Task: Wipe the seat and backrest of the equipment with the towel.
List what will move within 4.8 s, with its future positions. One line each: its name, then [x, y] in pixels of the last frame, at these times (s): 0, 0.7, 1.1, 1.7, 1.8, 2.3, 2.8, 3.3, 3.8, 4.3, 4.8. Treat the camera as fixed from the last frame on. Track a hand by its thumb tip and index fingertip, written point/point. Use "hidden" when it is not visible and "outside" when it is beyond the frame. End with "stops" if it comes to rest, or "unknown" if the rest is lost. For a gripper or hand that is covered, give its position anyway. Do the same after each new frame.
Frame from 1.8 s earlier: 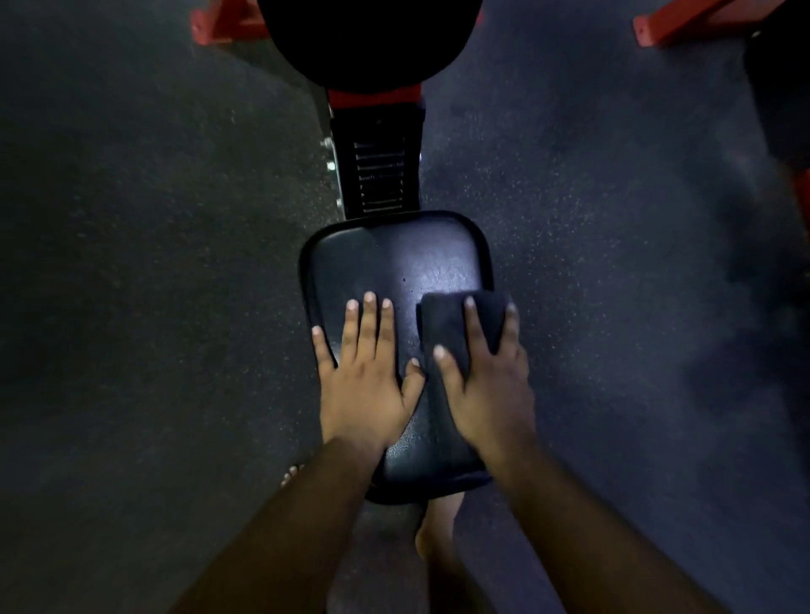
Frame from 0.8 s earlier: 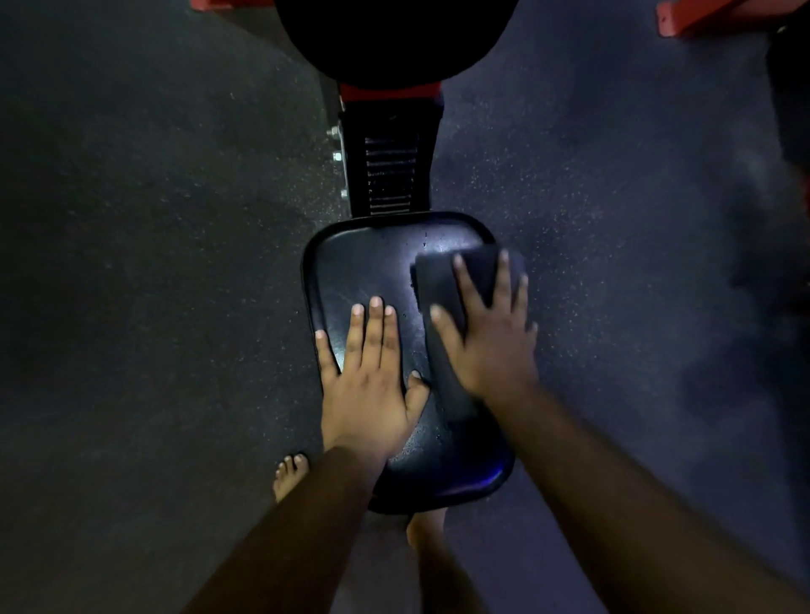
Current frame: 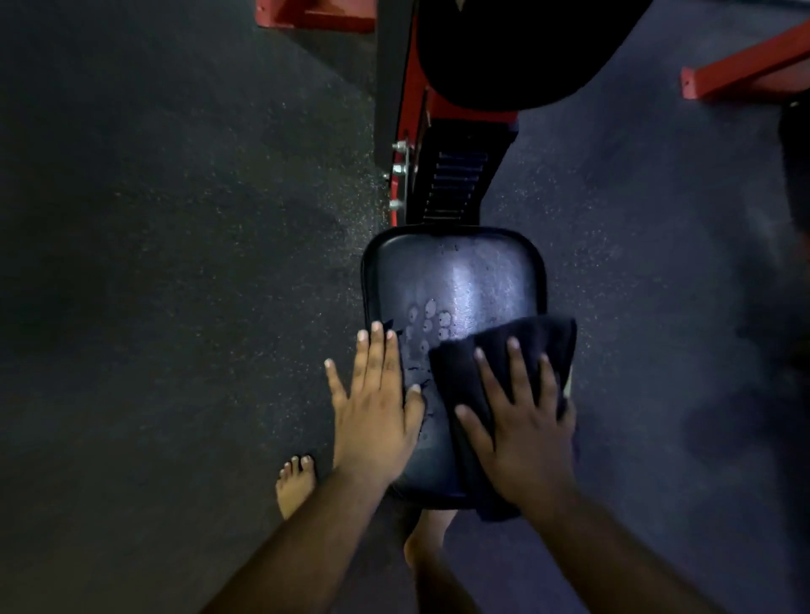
dark gray towel with green lining: [504, 405] [449, 282] [475, 423] [532, 403] [526, 395] [519, 312] [511, 299] [489, 295] [451, 281] [503, 356] [514, 385]
left hand: [413, 383]/[385, 332] [402, 434]/[342, 362] [368, 399]/[328, 337] [440, 398]/[406, 337] [444, 381]/[408, 328] [436, 373]/[405, 321] [423, 376]/[403, 321] [425, 378]/[393, 320] [368, 357]/[335, 311] [386, 394]/[358, 338] [445, 359]/[416, 305]
right hand: [465, 405]/[485, 351] [378, 267]/[391, 224] [417, 461]/[414, 392] [510, 374]/[552, 330] [508, 366]/[549, 324] [493, 288]/[520, 251] [468, 287]/[486, 246] [432, 288]/[440, 243] [374, 258]/[385, 220] [450, 356]/[470, 300] [473, 376]/[495, 317]

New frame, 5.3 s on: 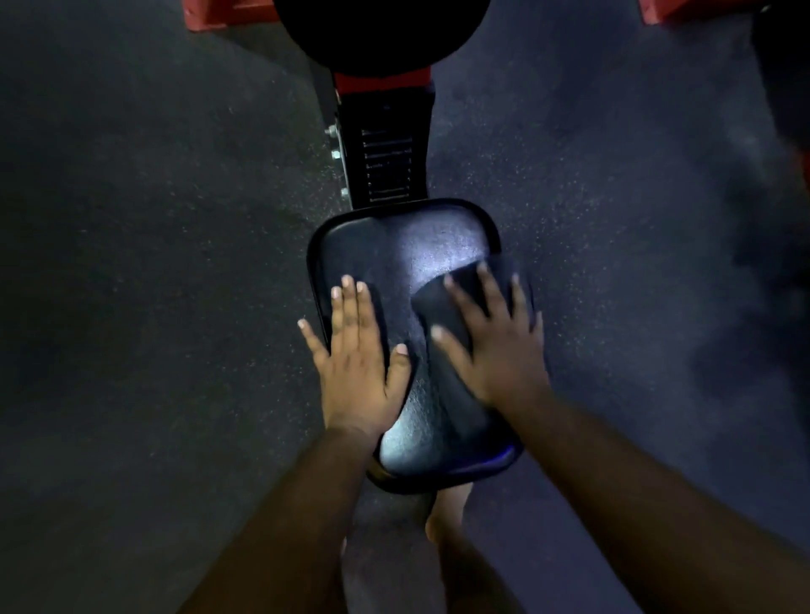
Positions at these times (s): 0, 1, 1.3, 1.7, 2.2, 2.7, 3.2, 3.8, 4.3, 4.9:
dark gray towel with green lining: [473, 339] [447, 247] [430, 339] [433, 405] outside hidden hidden hidden hidden hidden
left hand: [399, 337]/[357, 285] [369, 334]/[320, 291] [360, 364]/[318, 315] [342, 384]/[307, 335] outside/[353, 471] unknown
right hand: [436, 328]/[452, 274] [393, 239]/[408, 189] [380, 379]/[368, 319] [366, 445]/[366, 373] [445, 606]/[474, 504] unknown

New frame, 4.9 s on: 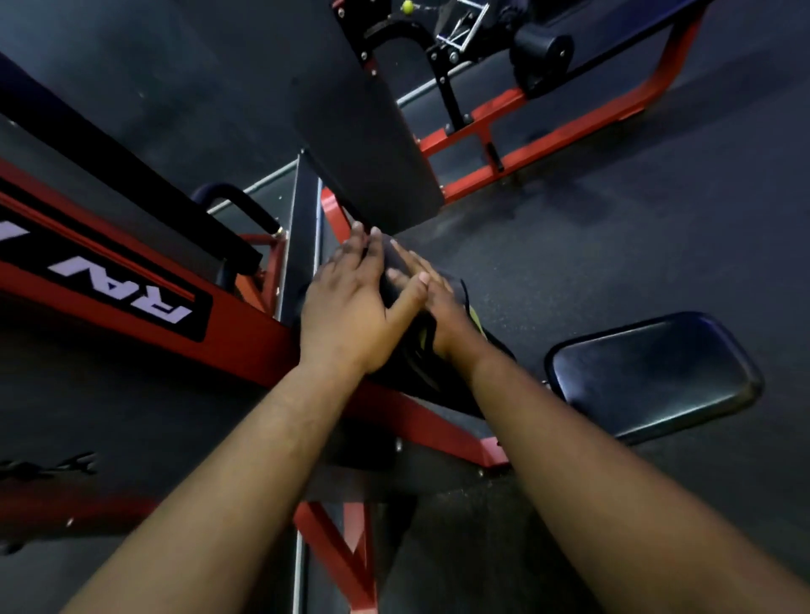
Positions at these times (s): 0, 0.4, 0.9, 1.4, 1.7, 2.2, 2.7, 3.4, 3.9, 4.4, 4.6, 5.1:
dark gray towel with green lining: [424, 317] [430, 314] [428, 307] [457, 326] [463, 339] [477, 347] [499, 351] [507, 375] [462, 326] [386, 294] [381, 301] [494, 380]
left hand: [422, 273]/[375, 225] [421, 275]/[381, 229] [414, 268]/[366, 215] [414, 269]/[371, 220] [414, 271]/[373, 222] [414, 269]/[375, 222] [415, 267]/[375, 216] [412, 268]/[375, 216] [406, 265]/[358, 202] [333, 266]/[313, 257] [323, 247]/[277, 202] [411, 287]/[382, 217]
right hand: [387, 277]/[390, 247] [390, 280]/[401, 242] [383, 268]/[392, 234] [428, 329]/[431, 284] [424, 299]/[428, 261] [447, 332]/[450, 292] [477, 330]/[470, 308] [490, 375]/[497, 345] [438, 315]/[431, 285] [325, 250]/[329, 233] [332, 302]/[327, 265] [489, 373]/[494, 347]

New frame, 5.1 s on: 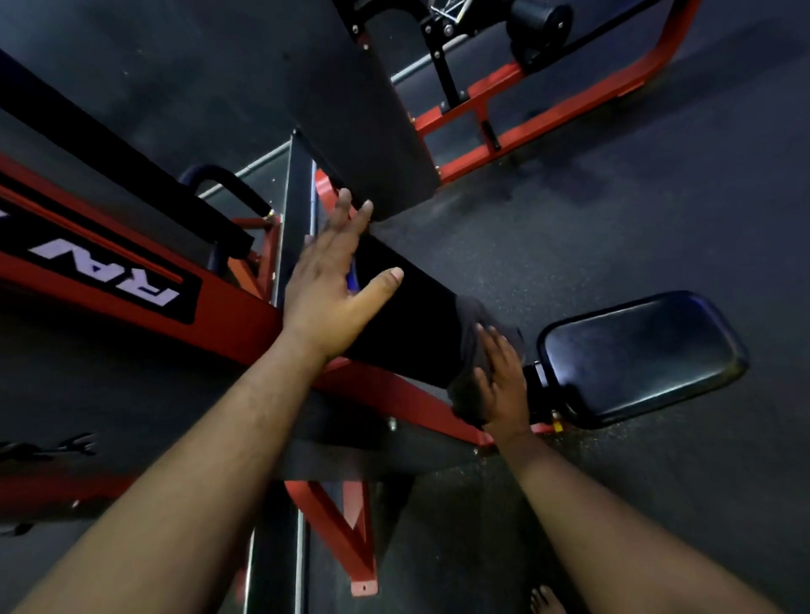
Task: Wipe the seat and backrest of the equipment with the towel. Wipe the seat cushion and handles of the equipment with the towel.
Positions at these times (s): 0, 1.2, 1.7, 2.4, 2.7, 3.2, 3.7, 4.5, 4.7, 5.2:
dark gray towel with green lining: [483, 360] [464, 358] [444, 353] outside outside hidden hidden hidden hidden hidden
left hand: [396, 266]/[367, 197] [396, 254]/[365, 193] [404, 337]/[320, 330] outside unknown
right hand: [478, 353]/[483, 327] [447, 324]/[455, 303] [407, 341]/[417, 297] outside outside unknown

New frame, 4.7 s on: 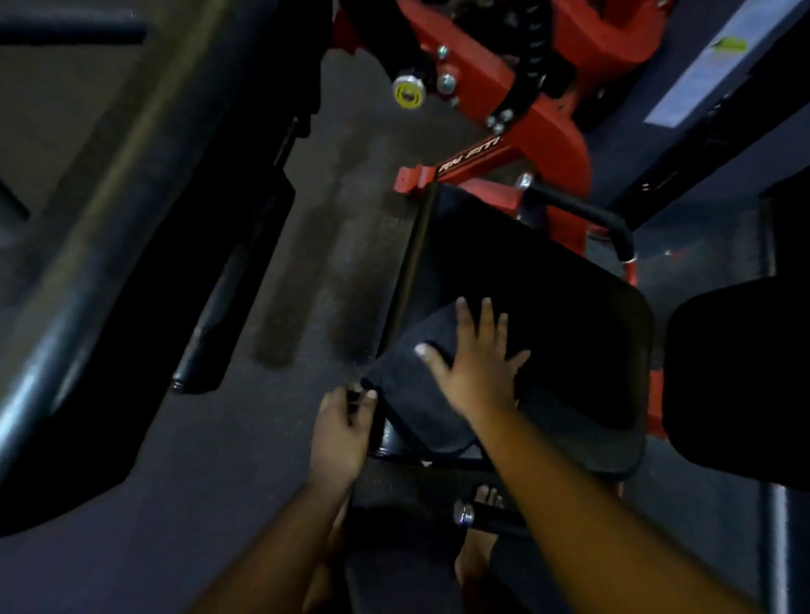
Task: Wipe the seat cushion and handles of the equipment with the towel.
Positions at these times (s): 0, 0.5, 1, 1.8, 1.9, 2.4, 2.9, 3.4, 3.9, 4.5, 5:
dark gray towel with green lining: [437, 382] [439, 308] [506, 388] [594, 431] [605, 398] [612, 372] [612, 348] [594, 331] [521, 294] [607, 342] [610, 382]
left hand: [369, 394]/[365, 399] [385, 361]/[354, 329] [433, 381]/[413, 338] [491, 360]/[475, 312] [493, 353]/[477, 302] [490, 359]/[479, 305] [488, 360]/[476, 307] [492, 357]/[478, 304] [487, 355]/[471, 296] [486, 357]/[472, 304] [488, 358]/[474, 304]
right hand: [420, 346]/[462, 304] [393, 316]/[409, 270] [467, 372]/[507, 337] [574, 395]/[608, 373] [588, 362]/[622, 347] [592, 335]/[632, 330] [592, 307]/[632, 313] [564, 288]/[609, 290] [485, 274]/[522, 246] [587, 305]/[612, 291] [592, 343]/[630, 333]

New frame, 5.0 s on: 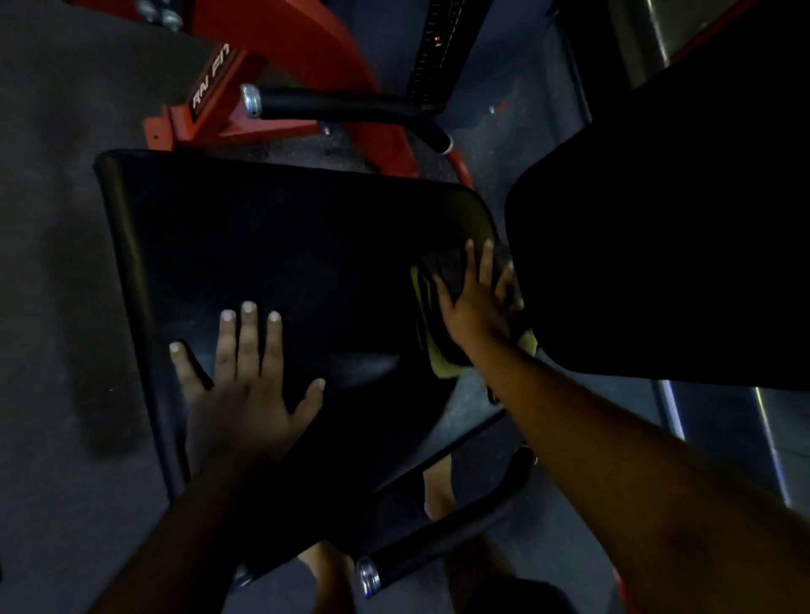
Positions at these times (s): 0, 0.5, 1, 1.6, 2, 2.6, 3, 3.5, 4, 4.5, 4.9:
dark gray towel with green lining: [471, 314] [411, 337] [414, 258] [190, 217] [159, 219] [256, 467] [274, 453] [393, 425] [467, 401] [465, 388] [445, 317]
left hand: [316, 379]/[264, 317] [315, 378]/[262, 315] [315, 378]/[246, 312] [246, 412]/[113, 396] [236, 414]/[85, 410] [118, 551]/[65, 497] [152, 532]/[94, 478] [323, 442]/[287, 386] [380, 411]/[350, 346] stops
right hand: [436, 281]/[471, 247] [366, 331]/[384, 281] [355, 248]/[387, 197] [104, 237]/[119, 155] [88, 273]/[96, 216] [216, 539]/[174, 474] [200, 518]/[198, 424] [321, 459]/[342, 386] [429, 414]/[456, 365] [436, 397]/[458, 349] [400, 310]/[424, 270]

